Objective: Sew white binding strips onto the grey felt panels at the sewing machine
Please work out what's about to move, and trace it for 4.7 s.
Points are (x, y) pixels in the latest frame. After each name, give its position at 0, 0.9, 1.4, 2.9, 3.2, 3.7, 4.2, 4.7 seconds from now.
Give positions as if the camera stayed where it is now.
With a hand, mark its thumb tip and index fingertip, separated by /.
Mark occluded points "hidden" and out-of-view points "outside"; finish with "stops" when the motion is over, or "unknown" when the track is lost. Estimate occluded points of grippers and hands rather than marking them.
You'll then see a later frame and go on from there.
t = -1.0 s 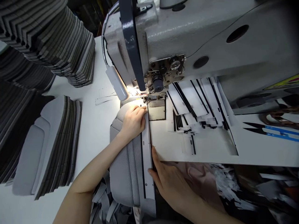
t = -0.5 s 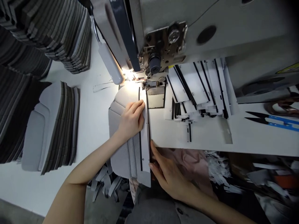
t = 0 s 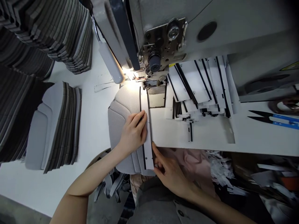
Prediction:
small grey felt panel: (122, 124) (119, 110) (118, 103) (126, 95) (125, 96) (125, 95) (124, 93) (124, 86)
white binding strip with black edge: (148, 137) (144, 123) (143, 115) (143, 97) (143, 99) (143, 96) (143, 92) (143, 94)
left hand: (145, 125)/(150, 115) (141, 109)/(149, 100) (141, 108)/(149, 100) (142, 114)/(147, 111) (141, 116)/(145, 114) (137, 112)/(146, 110) (138, 103)/(145, 101) (140, 95)/(146, 94)
right hand: (157, 164)/(153, 141) (147, 150)/(146, 127) (144, 140)/(145, 122) (150, 120)/(150, 126) (150, 119)/(150, 126) (152, 119)/(150, 123) (151, 112)/(146, 113) (154, 105)/(147, 104)

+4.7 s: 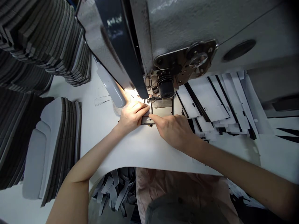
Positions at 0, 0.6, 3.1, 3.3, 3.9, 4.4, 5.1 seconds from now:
small grey felt panel: (127, 101) (131, 98) (129, 194) (102, 175) (97, 180) (104, 129) (110, 121)
white binding strip with black edge: (148, 108) hidden (107, 180) hidden hidden hidden hidden
orange strip: hidden hidden (73, 134) (100, 140) (130, 119) hidden hidden
large grey felt panel: hidden hidden outside hidden (129, 206) (128, 190) (132, 177)
right hand: (161, 121)/(152, 119) (161, 115)/(151, 109) (93, 158)/(75, 142) (94, 146)/(86, 129) (126, 140)/(129, 138) (147, 140)/(147, 143) (155, 132)/(150, 136)

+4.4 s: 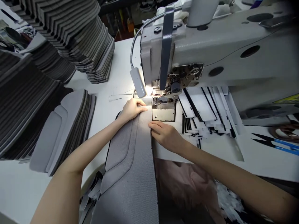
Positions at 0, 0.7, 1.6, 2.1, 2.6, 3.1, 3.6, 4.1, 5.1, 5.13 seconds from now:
small grey felt panel: (118, 117) (123, 111) (119, 124) (118, 124) (119, 124) (121, 121) (121, 122) (122, 120) hidden hidden
large grey felt panel: (131, 171) (136, 159) (132, 161) (132, 164) (133, 166) (131, 163) (132, 162) (133, 160) (134, 150) (134, 148)
white binding strip with black edge: hidden hidden (189, 103) (190, 103) (172, 143) (155, 158) (153, 160) (154, 152) (153, 136) (153, 134)
left hand: (146, 109)/(145, 107) (151, 103)/(150, 103) (150, 115)/(158, 113) (150, 115)/(158, 113) (149, 115)/(156, 113) (150, 117)/(159, 114) (151, 119)/(158, 117) (154, 112)/(158, 113) stops
right hand: (153, 129)/(151, 134) (161, 124)/(155, 128) (199, 104)/(202, 104) (209, 116)/(202, 117) (181, 159)/(173, 152) (156, 187)/(153, 182) (156, 160)/(158, 131) (158, 153)/(158, 129) (157, 139)/(157, 123) (157, 141)/(157, 124)

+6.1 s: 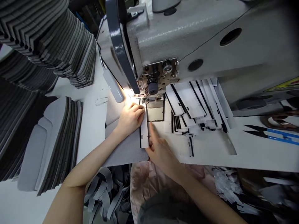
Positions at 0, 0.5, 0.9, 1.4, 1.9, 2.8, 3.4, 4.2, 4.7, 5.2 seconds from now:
large grey felt panel: (124, 143) (115, 125) (114, 119) (117, 115) (119, 114) (118, 111) (114, 109) (112, 105) stops
white binding strip with black edge: (144, 128) (145, 122) (144, 118) (144, 114) (144, 113) (143, 108) (143, 105) hidden hidden hidden
left hand: (144, 113)/(145, 114) (141, 114)/(145, 114) (141, 107)/(142, 111) (144, 128)/(148, 125) (140, 130)/(148, 130) (140, 120)/(147, 118) (138, 110)/(145, 108) (137, 105)/(142, 107) (136, 103)/(140, 107) (127, 100)/(130, 96)
right hand: (147, 147)/(149, 123) (148, 135)/(151, 112) (148, 126)/(152, 104) (148, 132)/(154, 109) (149, 131)/(151, 108) (153, 133)/(145, 129) (151, 121)/(146, 120) (151, 116)/(144, 110) (151, 117)/(144, 111) (149, 121)/(144, 118)

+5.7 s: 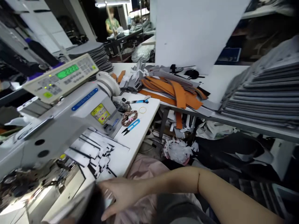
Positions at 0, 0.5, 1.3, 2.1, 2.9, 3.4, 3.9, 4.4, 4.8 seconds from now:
orange strip: (178, 92) (178, 92) hidden (112, 209) (59, 210) outside outside outside outside

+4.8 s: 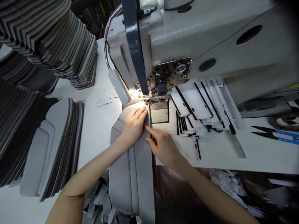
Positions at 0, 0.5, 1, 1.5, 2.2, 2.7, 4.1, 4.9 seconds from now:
orange strip: (156, 177) (154, 162) (155, 168) (154, 182) (154, 170) (155, 172) hidden hidden
small grey felt panel: (132, 165) (132, 169) (132, 169) (130, 168) (130, 171) (130, 171) (128, 170) (131, 160)
white binding strip with black edge: hidden (206, 94) (206, 101) (154, 148) (208, 104) (202, 91) (224, 100) (224, 100)
white binding strip with black edge: hidden hidden hidden hidden hidden hidden (150, 164) (149, 152)
right hand: (148, 137)/(143, 126) (184, 104)/(191, 103) (196, 108)/(204, 95) (146, 172)/(152, 174) (227, 105)/(244, 116) (214, 101)/(215, 94) (152, 131)/(144, 126) (155, 177)/(161, 185)

